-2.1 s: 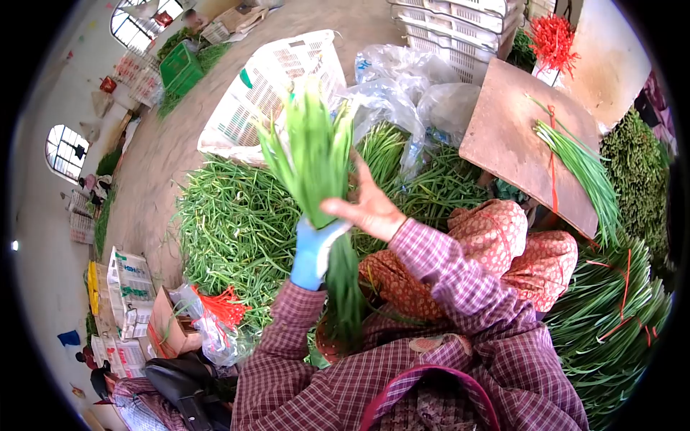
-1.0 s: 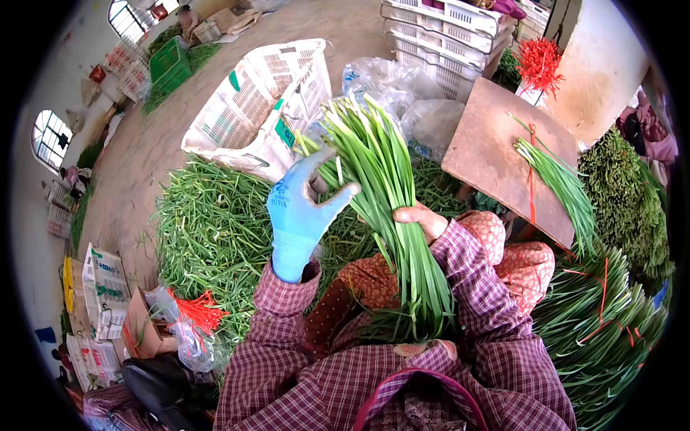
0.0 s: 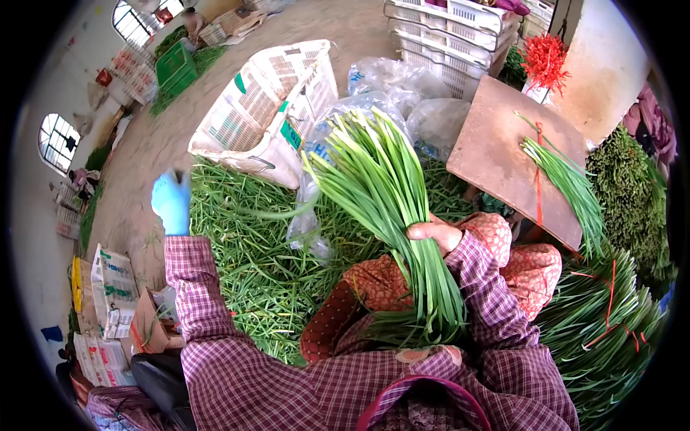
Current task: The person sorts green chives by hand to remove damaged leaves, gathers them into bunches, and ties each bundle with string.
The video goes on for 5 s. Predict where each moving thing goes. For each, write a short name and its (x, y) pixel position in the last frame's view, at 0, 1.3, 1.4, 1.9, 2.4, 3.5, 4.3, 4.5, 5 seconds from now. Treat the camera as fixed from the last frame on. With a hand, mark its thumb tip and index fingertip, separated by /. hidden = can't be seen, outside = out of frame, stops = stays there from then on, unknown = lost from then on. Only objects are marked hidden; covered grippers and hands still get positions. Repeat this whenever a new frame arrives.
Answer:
large bunch of green chives: (397, 213) (384, 221) (384, 220) (393, 221) (274, 209) (302, 197) (282, 214) (270, 216) (347, 208)
left hand: (187, 173)/(175, 175) (347, 186)/(345, 155) (341, 188)/(339, 160) (332, 159)/(350, 150) (219, 128)/(230, 117) (262, 120)/(281, 104) (292, 155)/(296, 140) (276, 156)/(275, 142) (354, 167)/(346, 150)
right hand: (408, 235)/(389, 207) (330, 162)/(326, 149) (341, 148)/(332, 143) (369, 117)/(356, 114) (403, 66)/(402, 54) (299, 141)/(305, 123) (332, 162)/(334, 149) (344, 135)/(344, 132) (329, 111)/(324, 108)

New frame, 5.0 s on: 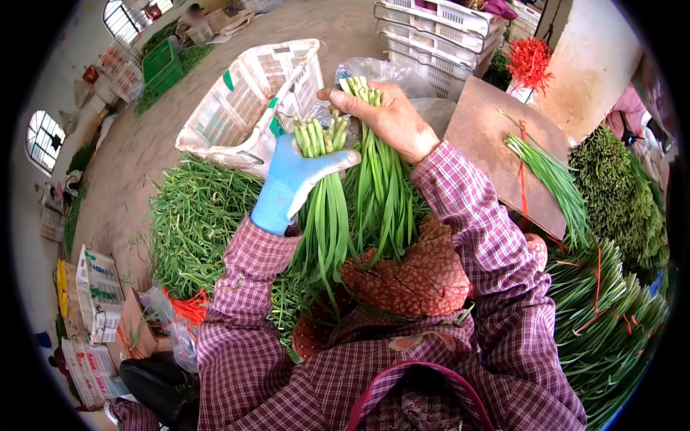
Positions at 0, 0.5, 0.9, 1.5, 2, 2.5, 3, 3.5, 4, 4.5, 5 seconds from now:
large bunch of green chives: (345, 194) (291, 215) (335, 194) (270, 208) (328, 179) (357, 176) (373, 183) (345, 182) (340, 183) (347, 193) (342, 186)
left hand: (352, 154)/(344, 140) (293, 151)/(288, 142) (330, 143)/(326, 125) (219, 129)/(223, 127) (292, 92)/(295, 90) (297, 83)/(319, 72) (347, 113)/(357, 99) (306, 102)/(324, 98) (304, 93)/(327, 90) (319, 100)/(335, 98) (321, 108)/(336, 98)
right hand: (331, 100)/(324, 99) (413, 34)/(395, 43) (297, 128)/(304, 112) (447, 41)/(442, 42) (299, 95)/(308, 89) (315, 80)/(314, 75) (334, 88)/(338, 66) (382, 106)/(383, 95) (371, 147)/(380, 121) (371, 152)/(365, 131) (359, 126)/(371, 116)

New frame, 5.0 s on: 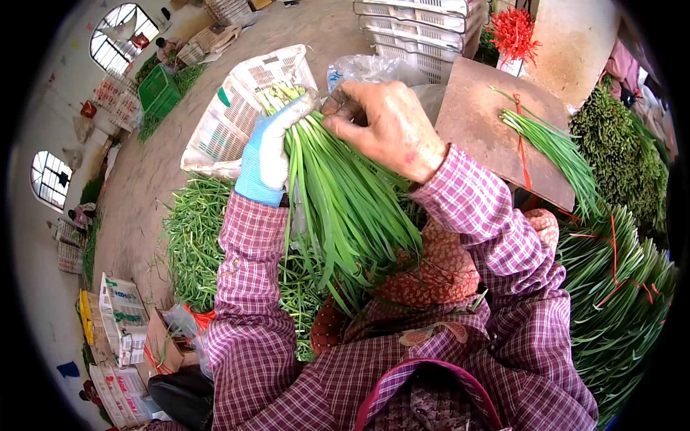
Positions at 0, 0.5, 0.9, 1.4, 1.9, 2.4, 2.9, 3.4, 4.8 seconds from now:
large bunch of green chives: (332, 183) (333, 177) (331, 174) (327, 176) (256, 113) (277, 118) (273, 121) (220, 140) (416, 229)
left hand: (299, 111)/(314, 99) (300, 110)/(314, 100) (306, 109)/(315, 92) (314, 104)/(327, 92) (232, 43)/(228, 39) (195, 59)/(207, 45) (205, 58)/(217, 49) (291, 63)/(281, 53) (500, 312)/(504, 307)
right hand: (334, 122)/(345, 111) (336, 101)/(348, 89) (333, 110)/(344, 93) (346, 71)/(353, 61) (380, 131)/(386, 123) (335, 189)/(334, 171) (328, 172)/(334, 165) (403, 191)/(415, 191) (449, 227)/(442, 218)

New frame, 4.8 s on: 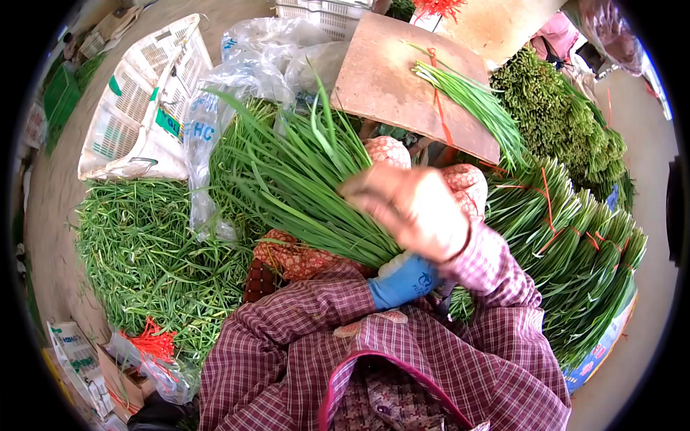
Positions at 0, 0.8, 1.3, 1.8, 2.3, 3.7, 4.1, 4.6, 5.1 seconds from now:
large bunch of green chives: (323, 199) (331, 206) (340, 207) (343, 210) (347, 210) (337, 212) (232, 181) (133, 129) hidden
yellowed chive leaf: hidden (352, 195) (376, 166) (367, 180) (413, 154) (363, 136) (363, 136) hidden hidden
thin green chive leaf: hidden hidden hidden hidden hidden (487, 175) (414, 158) hidden hidden
left hand: (435, 276)/(438, 271) (413, 278)/(415, 273) (429, 277)/(430, 275) (433, 276)/(432, 273) (433, 270)/(432, 271) (440, 260)/(437, 257) (173, 138)/(182, 106) unknown
right hand: (363, 201)/(352, 191) (330, 174)/(337, 163) (364, 139)/(363, 141) (368, 189)/(356, 190) (421, 121)/(410, 119) (506, 156)/(500, 154) (417, 148)/(421, 149) (309, 128)/(336, 55) unknown

